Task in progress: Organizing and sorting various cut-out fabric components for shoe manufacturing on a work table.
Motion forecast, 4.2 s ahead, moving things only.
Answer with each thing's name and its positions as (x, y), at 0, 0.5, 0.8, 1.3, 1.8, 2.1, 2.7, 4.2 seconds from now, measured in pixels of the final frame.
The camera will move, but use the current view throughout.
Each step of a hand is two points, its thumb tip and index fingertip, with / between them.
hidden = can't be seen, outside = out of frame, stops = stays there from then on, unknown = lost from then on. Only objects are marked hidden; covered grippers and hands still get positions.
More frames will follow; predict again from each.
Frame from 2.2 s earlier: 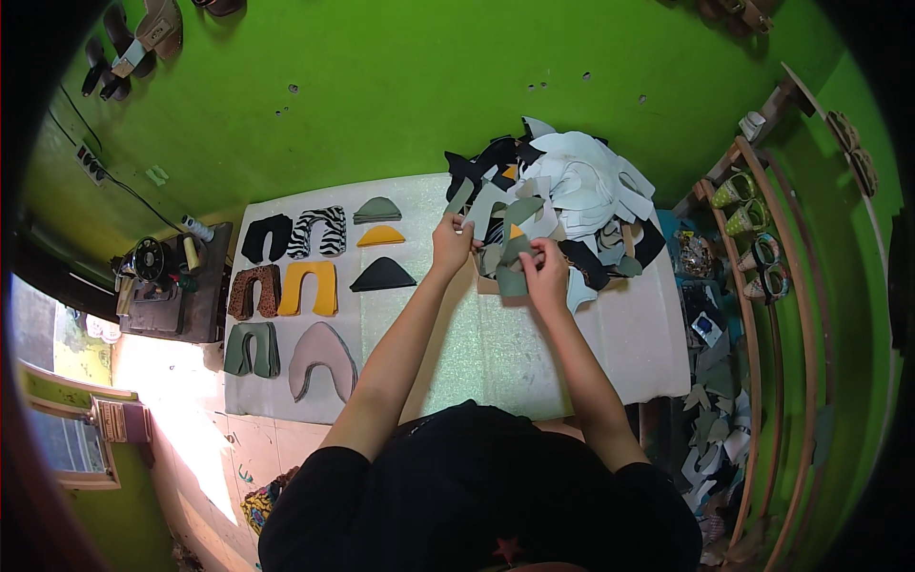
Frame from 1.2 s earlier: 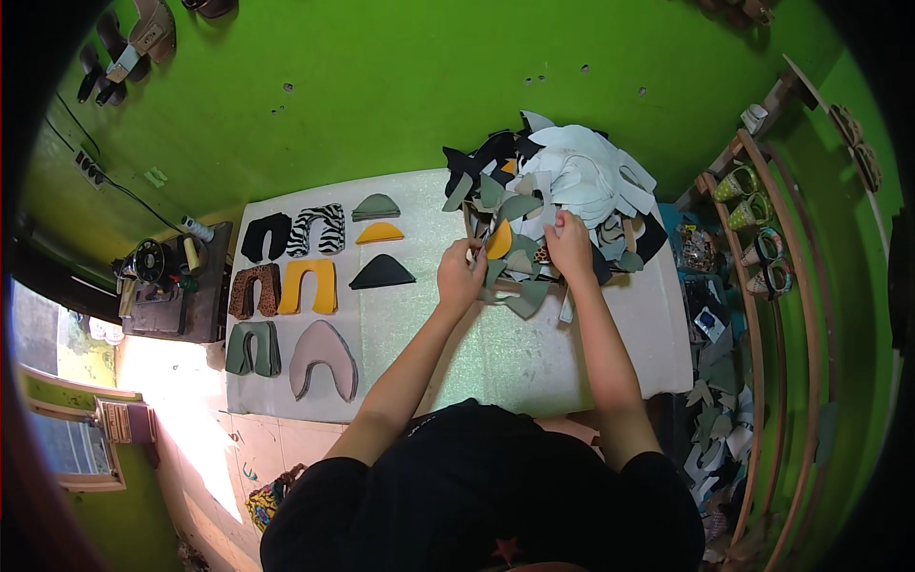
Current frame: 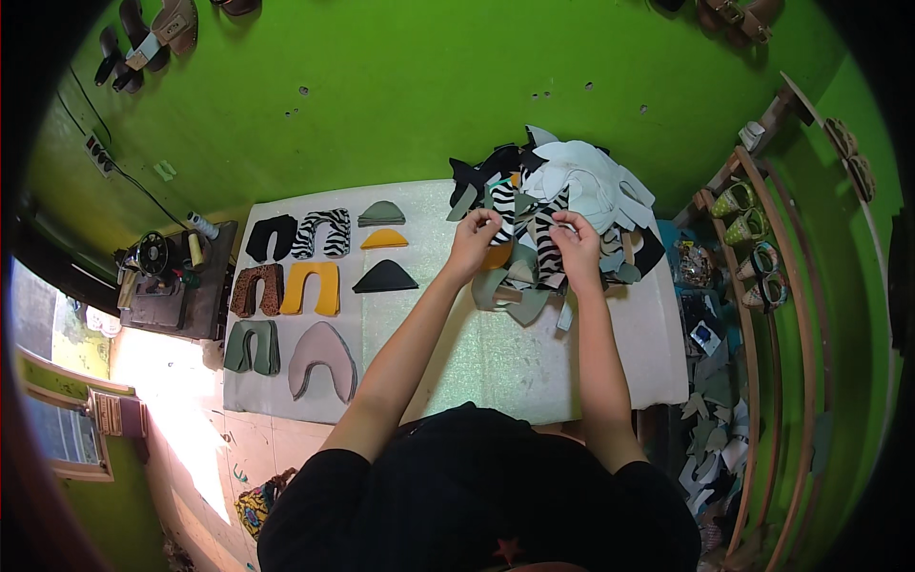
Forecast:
zebra-print U-shaped piece with teal tag: (502, 212) (525, 215) (518, 222) (478, 294) (436, 308) (397, 316) (349, 329) (328, 222)
zebra-print U-shaped piece: (550, 236) (545, 238) (552, 240) (542, 245) (431, 280) (395, 280) (361, 286) (329, 219)
left hand: (501, 223)/(496, 215) (525, 247)/(521, 225) (506, 240)/(492, 215) (461, 258)/(472, 257) (417, 259)/(438, 264) (394, 274)/(411, 273) (350, 292)/(368, 286) (324, 237)/(316, 221)
right hand: (553, 225)/(557, 217) (554, 227)/(577, 221) (556, 231)/(576, 218) (549, 236)/(564, 222) (439, 287)/(441, 264) (399, 309)/(400, 285) (390, 270)/(394, 272) (349, 235)/(363, 223)

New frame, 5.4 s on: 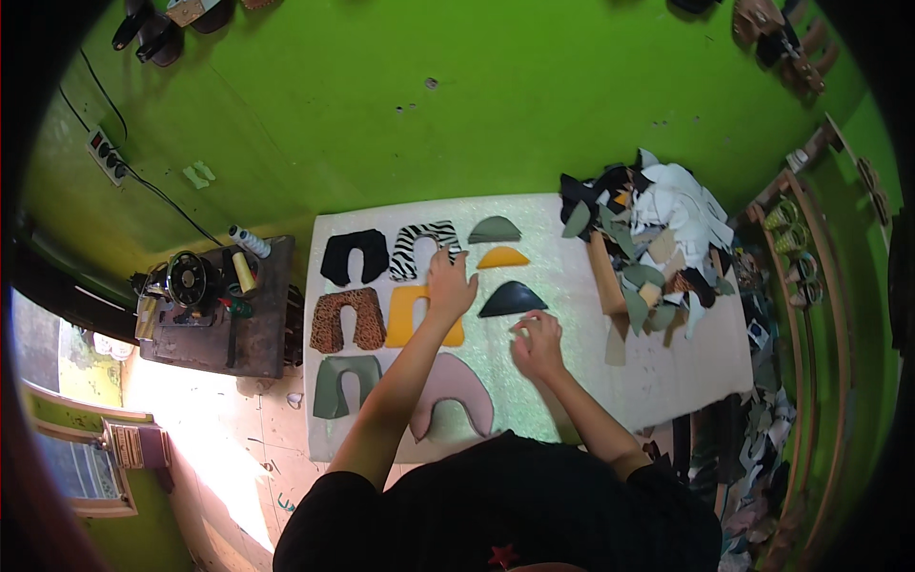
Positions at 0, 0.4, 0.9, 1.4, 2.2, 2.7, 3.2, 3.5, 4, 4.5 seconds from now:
yellow half-moon piece: hidden hidden hidden hidden (620, 374) (606, 380) (631, 359) (652, 301) (639, 281) (639, 281)
green half-moon piece: hidden hidden hidden hidden hidden hidden hidden (718, 262) (676, 284) (639, 303)
green half-moon piece with beige backing: (616, 345) (616, 345) (601, 345) (596, 367) (622, 331) stops
left hand: (475, 277)/(464, 253) (572, 338)/(573, 321) (604, 333)/(593, 324) (629, 346)/(616, 350) (651, 309)/(647, 303) (603, 368)/(607, 349) (608, 344)/(609, 343) (635, 287)/(630, 284) (666, 295)/(656, 284) (630, 314)/(625, 303)
right hand: (521, 339)/(521, 326) (599, 351)/(617, 338) (597, 356)/(599, 344) (609, 376)/(609, 364) (669, 278)/(667, 277) (674, 245)/(677, 237) (718, 283)/(721, 283) (735, 271)/(733, 270) (693, 282)/(691, 275) (658, 300)/(654, 292)

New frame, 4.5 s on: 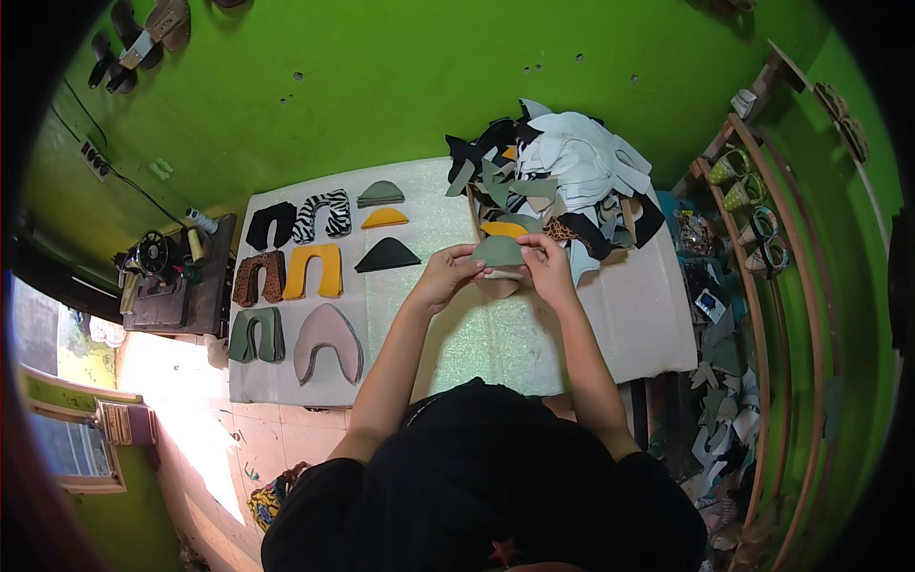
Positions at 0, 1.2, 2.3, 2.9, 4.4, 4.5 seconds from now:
green half-moon piece: (497, 252) (402, 279) (390, 266) (383, 275) (386, 284) (385, 283)
left hand: (483, 262)/(485, 253) (403, 289)/(406, 268) (393, 274)/(393, 274) (383, 284)/(401, 270) (378, 280)/(394, 288) (377, 281)/(391, 289)
right hand: (522, 249)/(518, 241) (425, 284)/(421, 277) (429, 269)/(428, 259) (415, 287)/(391, 276) (411, 295)/(417, 267) (408, 298)/(413, 269)

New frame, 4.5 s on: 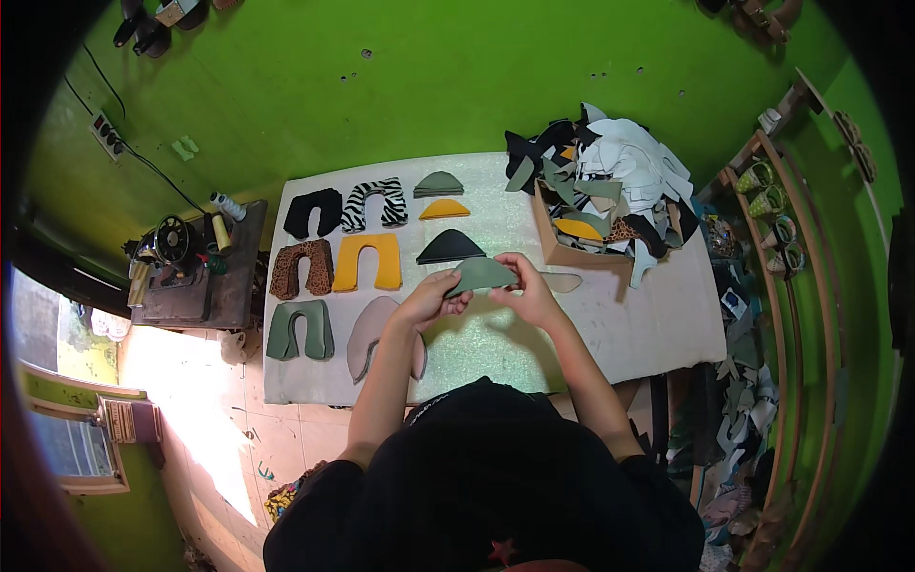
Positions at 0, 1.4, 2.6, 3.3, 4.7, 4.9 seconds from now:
green half-moon piece: (480, 273) (439, 186) stops
green half-moon piece with beige backing: (560, 280) hidden (565, 282) (574, 279) (561, 218) (559, 221)
left hand: (457, 271)/(471, 281) (421, 193)/(419, 192) (552, 298)/(557, 283) (562, 282)/(560, 276) (549, 229)/(559, 206) (540, 218)/(561, 208)
right hand: (494, 290)/(495, 261) (458, 190)/(463, 193) (618, 238)/(620, 234) (602, 226)/(601, 223) (567, 248)/(563, 229) (559, 256)/(558, 234)

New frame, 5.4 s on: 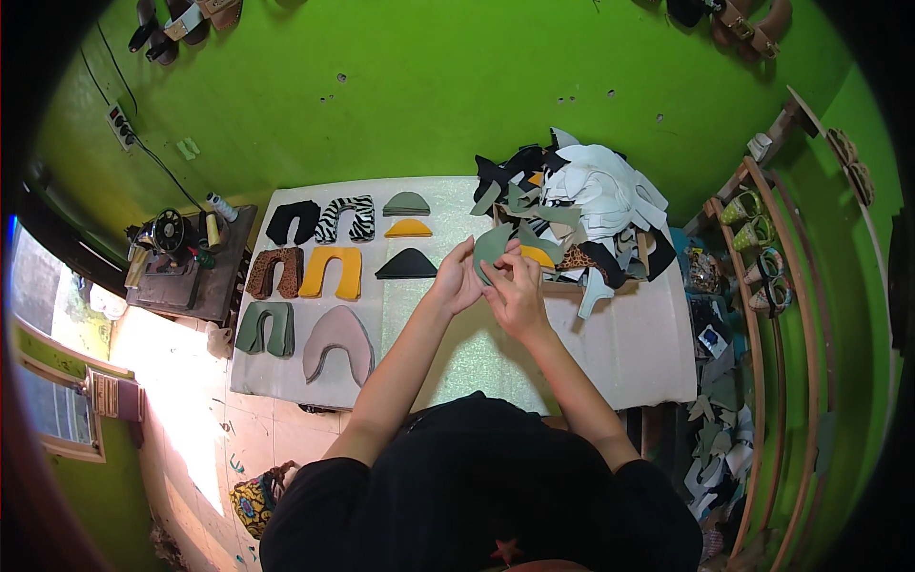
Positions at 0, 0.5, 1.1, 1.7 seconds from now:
green half-moon piece with beige backing: (490, 249) (467, 280) (419, 241) (417, 200)
left hand: (473, 237)/(508, 236) (467, 278)/(481, 273) (402, 250)/(409, 252) (404, 196)/(409, 199)
right hand: (486, 290)/(487, 267) (487, 269)/(490, 244) (441, 239)/(444, 237) (425, 199)/(424, 201)

